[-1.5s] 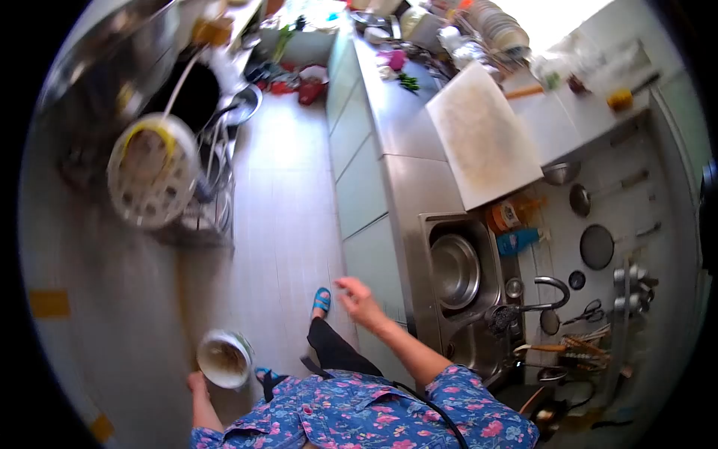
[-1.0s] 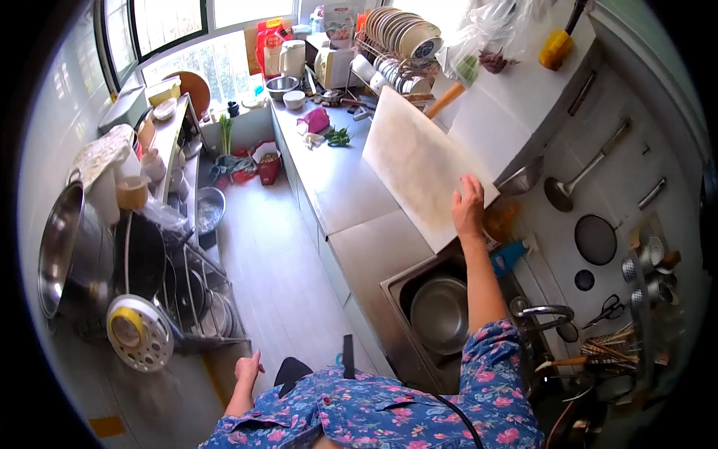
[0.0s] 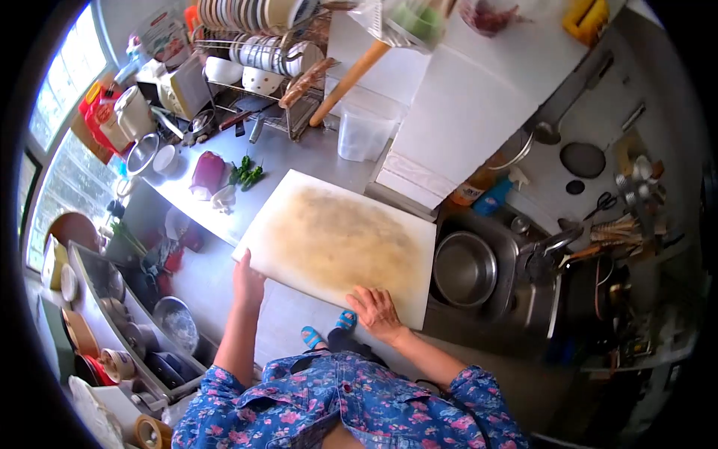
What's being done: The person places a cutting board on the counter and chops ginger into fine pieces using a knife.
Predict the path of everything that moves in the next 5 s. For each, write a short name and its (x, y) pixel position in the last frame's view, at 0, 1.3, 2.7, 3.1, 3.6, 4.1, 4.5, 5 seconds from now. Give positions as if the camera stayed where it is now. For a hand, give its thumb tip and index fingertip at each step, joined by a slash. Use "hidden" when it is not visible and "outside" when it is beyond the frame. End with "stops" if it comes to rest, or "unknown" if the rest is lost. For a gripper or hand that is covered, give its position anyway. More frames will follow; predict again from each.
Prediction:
white stained cutting board: (339, 244) (325, 222) (340, 240) stops
cleaver with brown wooden handle: (249, 109) (249, 109) (217, 175) (364, 222) (361, 249) stops
left hand: (246, 249)/(254, 244) (251, 218)/(255, 202) (184, 210)/(185, 213) (274, 257)/(280, 244) (251, 245)/(256, 247) (189, 205)/(206, 207) (152, 173)/(159, 152) (167, 141)/(167, 141)
right hand: (362, 308)/(354, 296) (253, 244)/(253, 229) (228, 206)/(228, 207) (325, 258)/(328, 252) (351, 286)/(360, 269) (164, 213)/(166, 196) (163, 143)/(153, 154) (166, 144)/(167, 148)

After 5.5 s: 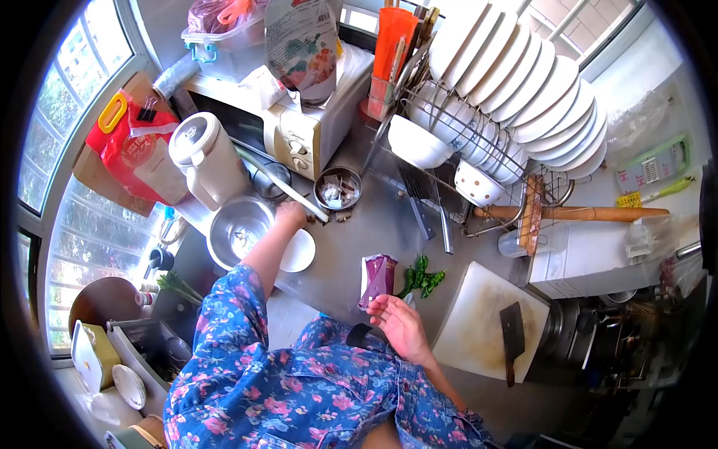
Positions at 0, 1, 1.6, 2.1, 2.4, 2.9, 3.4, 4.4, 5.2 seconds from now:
small piece of ginger: (294, 205) (390, 269) (511, 345) (502, 339) stops
left hand: (299, 215)/(295, 210) (383, 270)/(384, 259) (508, 347)/(508, 341) (505, 340)/(502, 336) (500, 338)/(497, 334) (501, 342)/(501, 337) (499, 344)/(506, 341) stops
right hand: (394, 304)/(380, 300) (399, 285)/(394, 270) (512, 349)/(513, 343) (511, 362)/(521, 353) (503, 370)/(516, 357) (529, 368)/(529, 362) (519, 371)/(520, 365) (519, 373)/(519, 371) (515, 372)/(515, 371)

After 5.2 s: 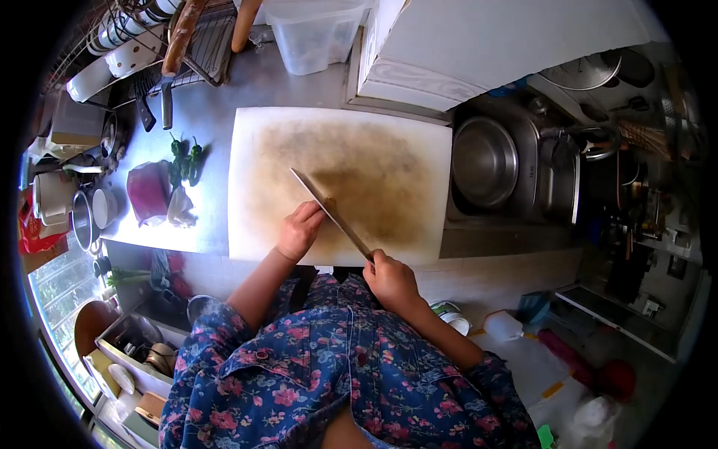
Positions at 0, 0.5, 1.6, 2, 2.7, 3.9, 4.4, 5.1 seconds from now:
right hand: (365, 263)/(374, 258) (367, 259)/(376, 261) (353, 246)/(362, 247) (363, 260)/(371, 261) (358, 256)/(366, 258) (348, 241)/(359, 245) (361, 255)/(371, 259) (352, 245)/(361, 249)

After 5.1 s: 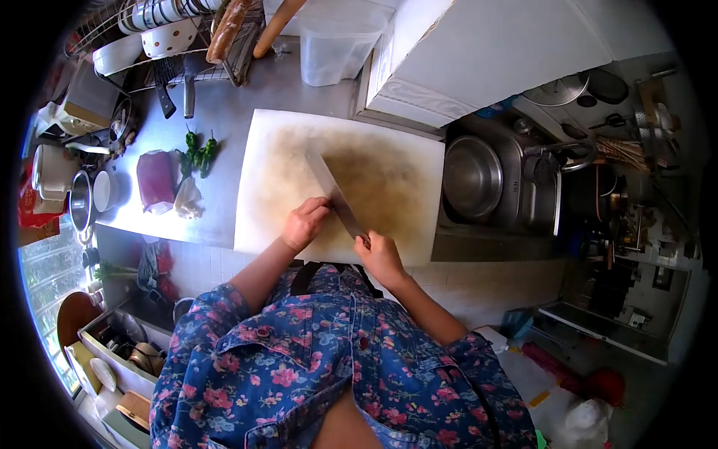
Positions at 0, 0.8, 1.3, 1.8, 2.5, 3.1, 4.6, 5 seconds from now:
right hand: (357, 239)/(364, 244) (364, 243)/(372, 248) (367, 241)/(375, 247) (363, 245)/(371, 249) (359, 248)/(366, 250) (370, 254)/(375, 255) (356, 246)/(364, 248) (353, 241)/(358, 242)

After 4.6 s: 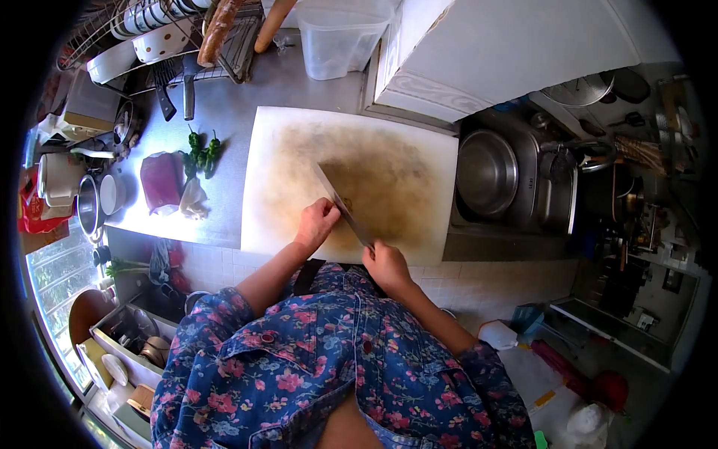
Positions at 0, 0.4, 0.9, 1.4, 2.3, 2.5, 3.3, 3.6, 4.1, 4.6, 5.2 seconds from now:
right hand: (364, 249)/(373, 250) (361, 243)/(367, 244) (372, 256)/(378, 256) (371, 262)/(378, 263) (362, 247)/(369, 247) (361, 242)/(367, 242) (371, 257)/(377, 257) (362, 246)/(370, 248) (372, 250)/(378, 252) stops

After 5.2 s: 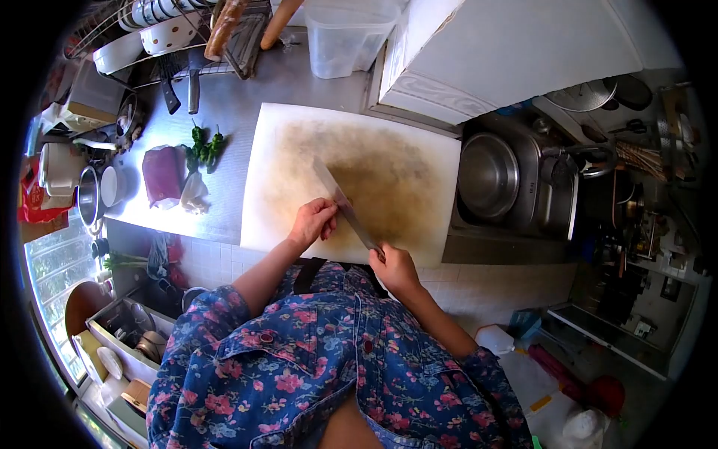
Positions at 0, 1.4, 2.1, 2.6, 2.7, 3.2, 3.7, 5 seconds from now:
cleaver with brown wooden handle: (347, 208) (350, 203) (354, 215) (346, 243) (347, 250) (359, 253) (429, 238) (384, 227)
left hand: (335, 207)/(335, 213) (332, 207)/(333, 211) (295, 196)/(293, 183) (341, 239)/(349, 225) (339, 238)/(344, 228) (344, 186)/(345, 187) (359, 184)/(357, 187) (344, 205)/(351, 200)
right hand: (371, 252)/(377, 255) (377, 254)/(383, 255) (391, 262)/(402, 242) (377, 273)/(382, 251) (378, 275)/(382, 255) (401, 290)/(405, 271) (425, 292)/(430, 287) (402, 273)/(406, 266)

